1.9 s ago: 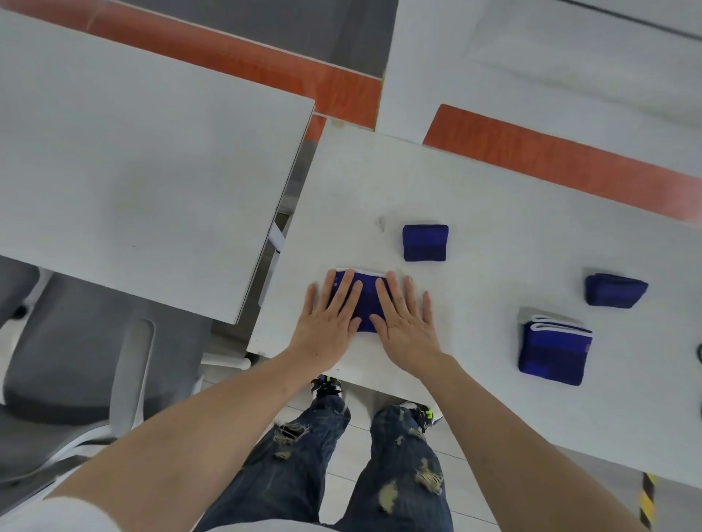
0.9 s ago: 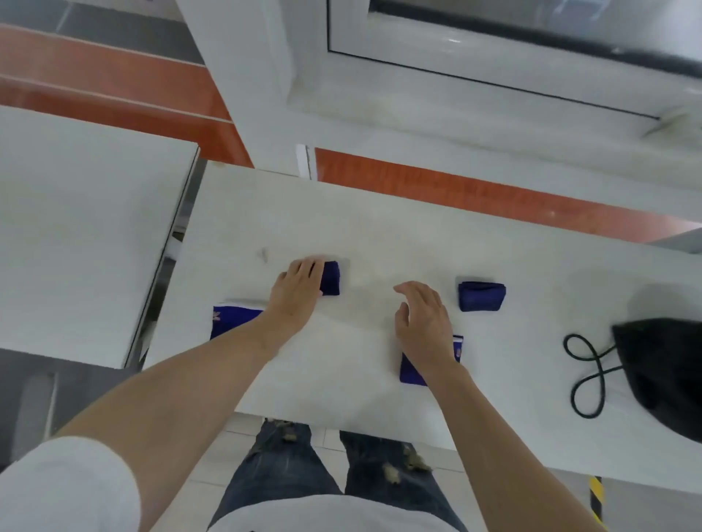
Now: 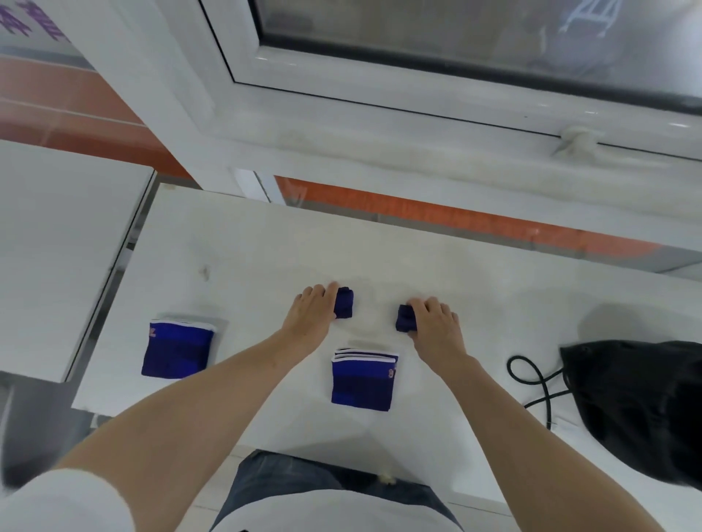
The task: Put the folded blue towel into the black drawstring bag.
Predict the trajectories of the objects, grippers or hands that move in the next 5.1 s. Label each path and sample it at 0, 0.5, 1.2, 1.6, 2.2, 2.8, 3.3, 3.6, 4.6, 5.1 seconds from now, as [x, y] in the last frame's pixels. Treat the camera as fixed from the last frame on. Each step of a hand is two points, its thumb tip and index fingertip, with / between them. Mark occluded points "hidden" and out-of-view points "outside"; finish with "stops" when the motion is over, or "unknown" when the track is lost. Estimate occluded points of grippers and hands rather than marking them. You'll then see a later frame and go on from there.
small folded blue towel: [342, 303] [351, 323] [596, 388] outside outside [690, 408] [678, 416] stops
small folded blue towel: [408, 318] [418, 338] [645, 427] outside outside outside outside stops
left hand: [331, 313]/[333, 290] [335, 317]/[339, 299] [577, 387]/[584, 366] outside [689, 406]/[681, 389] [692, 395]/[663, 386] outside [693, 433]/[686, 406] [331, 438]/[325, 402] [290, 416]/[283, 379]
right hand: [413, 332]/[413, 309] [415, 348]/[428, 331] [668, 427]/[666, 425] outside outside outside/[687, 401] outside outside [407, 418]/[397, 397] [367, 386]/[371, 345]

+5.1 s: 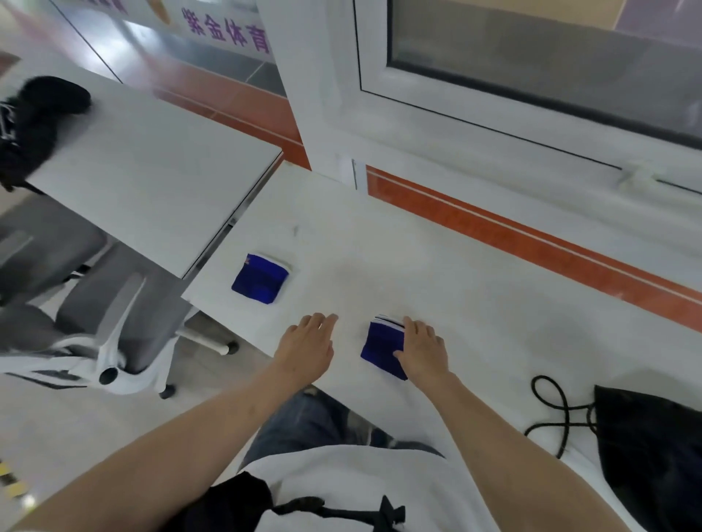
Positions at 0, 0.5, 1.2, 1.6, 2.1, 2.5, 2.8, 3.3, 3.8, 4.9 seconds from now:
blue towel with white edging: [261, 277] [261, 277] [266, 287] [268, 295] [310, 307] [397, 371] [520, 505] outside outside outside
blue towel with white edging: [385, 347] [351, 335] [313, 306] [320, 318] [361, 348] [434, 421] outside outside outside outside
left hand: [328, 339]/[332, 313] [274, 305]/[281, 287] [256, 286]/[271, 262] [261, 296]/[265, 274] [307, 296]/[317, 283] [387, 353]/[400, 343] [495, 471]/[515, 457] [689, 516]/outside outside outside
right hand: [395, 351]/[408, 319] [363, 332]/[372, 325] [324, 305]/[333, 296] [327, 322]/[335, 310] [366, 359]/[381, 341] [444, 446]/[462, 430] outside outside outside outside

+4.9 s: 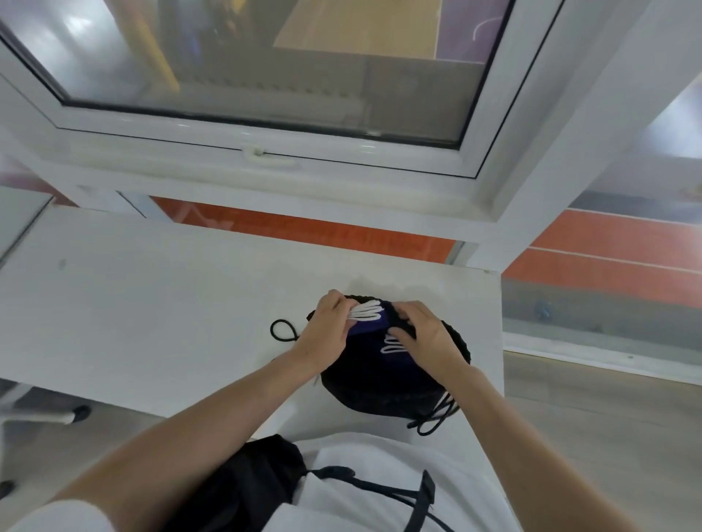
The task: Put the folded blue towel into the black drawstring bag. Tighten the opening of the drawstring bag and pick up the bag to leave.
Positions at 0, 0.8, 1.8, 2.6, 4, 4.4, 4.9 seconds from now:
blue towel with white edging: [367, 318] hidden [346, 345] [346, 345] hidden hidden hidden
blue towel with white edging: [399, 348] [375, 329] [416, 348] [408, 354] hidden hidden hidden
black drawstring bag: [386, 371] [386, 365] [378, 359] [382, 362] [374, 345] [371, 339] [363, 338]
left hand: [353, 315]/[358, 302] [321, 325]/[320, 324] [314, 312]/[315, 322] [317, 308]/[317, 320] [298, 277]/[308, 282] [280, 291]/[293, 301] [263, 282]/[269, 295]
right hand: [392, 328]/[394, 304] [398, 337]/[396, 321] [370, 347]/[370, 324] [454, 360]/[458, 372] [469, 324]/[475, 350] [489, 333]/[486, 356] [458, 318]/[457, 338]

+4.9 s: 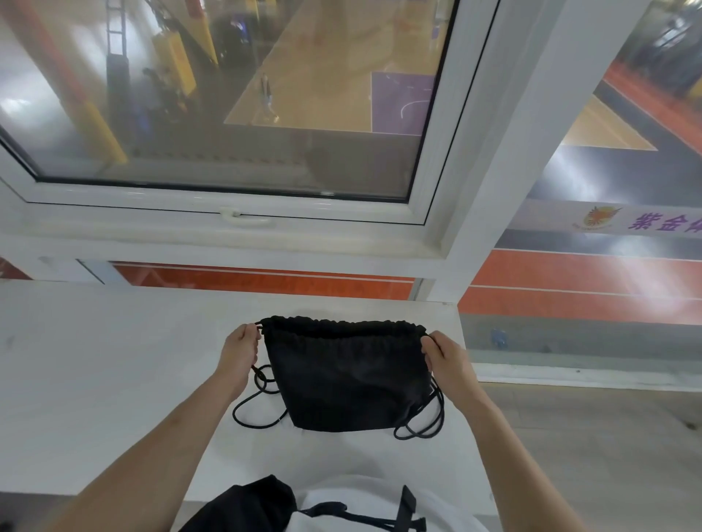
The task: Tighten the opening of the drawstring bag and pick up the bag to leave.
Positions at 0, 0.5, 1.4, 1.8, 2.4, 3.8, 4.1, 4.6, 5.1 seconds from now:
black drawstring bag: [347, 374] [352, 373] [354, 373] [356, 378] [357, 384] [352, 407] [289, 442] outside hidden
left hand: [249, 330]/[256, 342] [266, 348]/[270, 365] [276, 326]/[286, 344] [242, 323]/[234, 340] [250, 381]/[254, 399] [253, 423]/[244, 400] [117, 525]/[93, 501] unknown
right hand: [429, 340]/[431, 358] [444, 367]/[441, 375] [419, 325]/[441, 352] [473, 342]/[487, 365] [467, 375]/[473, 397] [333, 380]/[333, 350] [223, 418]/[217, 385] unknown

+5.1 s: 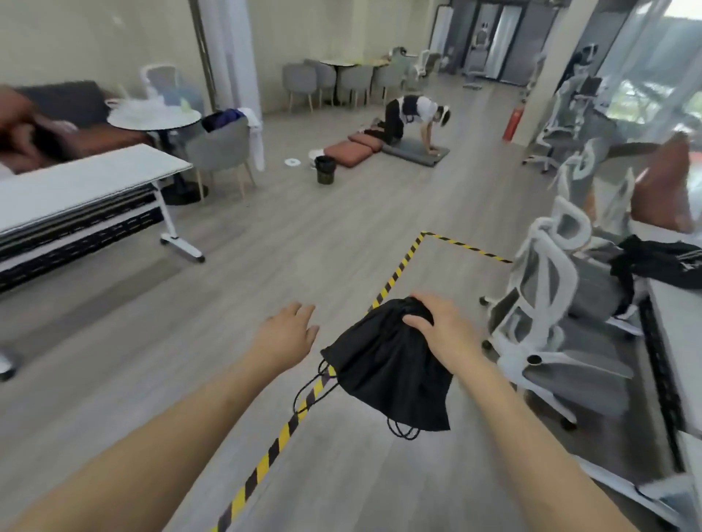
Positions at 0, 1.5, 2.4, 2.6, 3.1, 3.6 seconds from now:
black drawstring bag: [392, 365] [128, 144] [57, 76] [46, 86] [44, 129] [50, 144]
left hand: [316, 324]/[311, 305] [76, 151]/[64, 151] [17, 88]/[5, 87] [10, 96]/outside outside [7, 131]/outside
right hand: [407, 314]/[410, 296] [120, 116]/[116, 112] [39, 40]/[35, 37] [29, 56]/[24, 53] [33, 114]/[29, 113] [41, 131]/[38, 131]

